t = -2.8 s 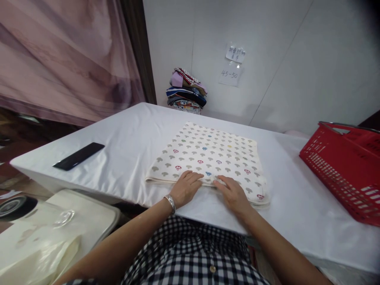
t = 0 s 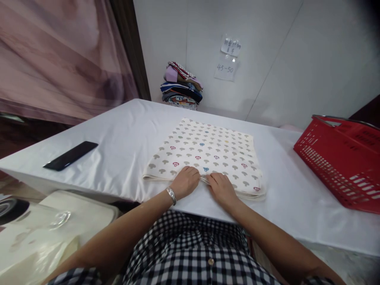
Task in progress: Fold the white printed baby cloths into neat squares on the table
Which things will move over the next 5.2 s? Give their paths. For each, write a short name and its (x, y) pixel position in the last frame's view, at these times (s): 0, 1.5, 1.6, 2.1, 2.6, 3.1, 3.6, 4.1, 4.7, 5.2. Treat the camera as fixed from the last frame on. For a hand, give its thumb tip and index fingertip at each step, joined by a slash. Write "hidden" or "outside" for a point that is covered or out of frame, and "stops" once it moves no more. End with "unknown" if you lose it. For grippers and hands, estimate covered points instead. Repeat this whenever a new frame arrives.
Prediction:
left hand: (200, 179)/(199, 180) (202, 184)/(203, 184) (203, 184)/(203, 184) (201, 183)/(201, 184) (199, 182)/(203, 181) (191, 181)/(191, 182) (169, 179)/(172, 181) (137, 180)/(140, 176) (142, 176)/(145, 176) (145, 177)/(146, 175)
right hand: (209, 185)/(205, 178) (213, 173)/(208, 170) (212, 173)/(208, 170) (211, 177)/(207, 175) (207, 187)/(204, 178) (214, 183)/(207, 181) (215, 186)/(202, 179) stops

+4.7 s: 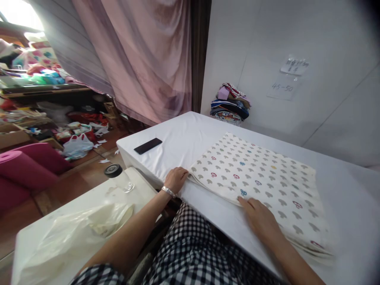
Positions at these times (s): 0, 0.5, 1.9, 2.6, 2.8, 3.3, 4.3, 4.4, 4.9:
white mushroom-print baby cloth: (259, 174) (259, 174) (256, 174) (246, 171) (244, 169) (242, 168) stops
left hand: (187, 174)/(189, 174) (189, 175)/(190, 174) (180, 174)/(180, 175) (228, 203)/(234, 197) (238, 203)/(241, 201) stops
right hand: (254, 212)/(239, 199) (253, 212)/(239, 199) (245, 212)/(235, 201) (240, 207)/(237, 198) (241, 206)/(239, 196) (292, 237)/(285, 223) (325, 258)/(309, 245) (332, 261)/(316, 250) (325, 254)/(310, 240)

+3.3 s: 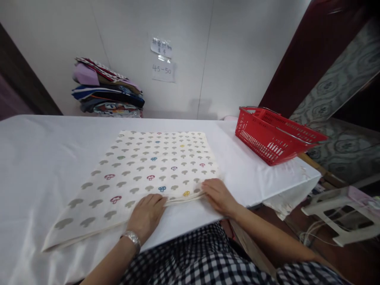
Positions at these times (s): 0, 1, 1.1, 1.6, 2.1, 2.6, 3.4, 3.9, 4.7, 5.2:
left hand: (164, 205)/(168, 201) (165, 204)/(168, 200) (165, 204)/(168, 200) (165, 204)/(167, 200) (166, 205)/(169, 198) (198, 198)/(198, 195) (198, 198)/(200, 196) (201, 195)/(201, 194) (203, 200)/(203, 201) (204, 194)/(205, 188)
right hand: (207, 196)/(201, 190) (224, 190)/(217, 189) (226, 189)/(220, 189) (223, 188)/(216, 186) (223, 186)/(216, 185) (222, 186)/(217, 185) (223, 187)/(216, 186) (223, 188)/(217, 187) (224, 190)/(218, 189) (223, 184)/(217, 181)

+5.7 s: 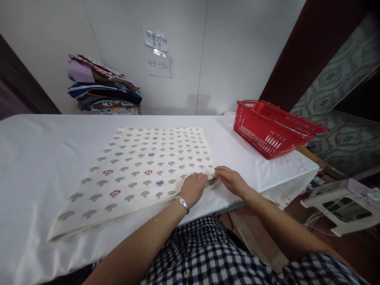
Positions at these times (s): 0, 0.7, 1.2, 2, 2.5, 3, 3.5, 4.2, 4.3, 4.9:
left hand: (203, 182)/(206, 179) (202, 181)/(205, 177) (209, 185)/(209, 181) (207, 174)/(206, 174) (208, 176)/(209, 175) (211, 181)/(212, 180) (213, 181)/(212, 179) (186, 190)/(190, 186) (188, 190)/(191, 188) (195, 185)/(195, 187)
right hand: (220, 176)/(214, 174) (223, 179)/(217, 177) (221, 177)/(215, 175) (220, 183)/(214, 182) (225, 177)/(219, 176) (223, 176)/(217, 174) (221, 179)/(213, 170) (219, 173)/(212, 167) stops

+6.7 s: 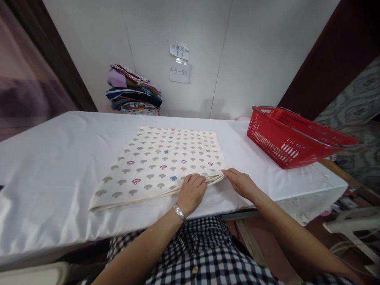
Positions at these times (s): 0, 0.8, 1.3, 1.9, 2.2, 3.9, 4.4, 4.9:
white mushroom-print baby cloth: (167, 161) (168, 161) (168, 161) (167, 161) (169, 161) (174, 156) (168, 148) (167, 138)
left hand: (206, 186)/(207, 187) (204, 183)/(205, 178) (205, 186)/(207, 185) (207, 186)/(209, 185) (208, 185)/(209, 185) (93, 213)/(95, 204) (80, 186)/(87, 177) (98, 154)/(105, 147)
right hand: (229, 178)/(220, 172) (231, 181)/(222, 176) (232, 179)/(223, 174) (226, 189)/(216, 177) (219, 187)/(213, 176) (222, 184)/(216, 181) (223, 166)/(219, 167) (226, 142)/(221, 144)

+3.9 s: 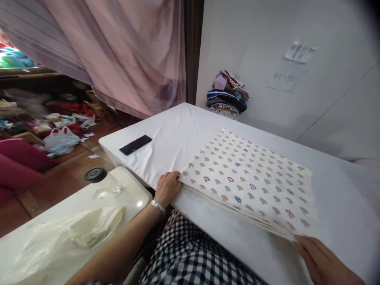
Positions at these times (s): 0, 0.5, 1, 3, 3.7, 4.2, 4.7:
white mushroom-print baby cloth: (249, 176) (251, 168) (257, 158) hidden (238, 183) (241, 178) (253, 162)
left hand: (178, 182)/(180, 176) (184, 165)/(186, 159) (201, 148)/(204, 142) unknown
right hand: (302, 254)/(292, 241) (326, 240)/(312, 232) (357, 213)/(338, 206) unknown

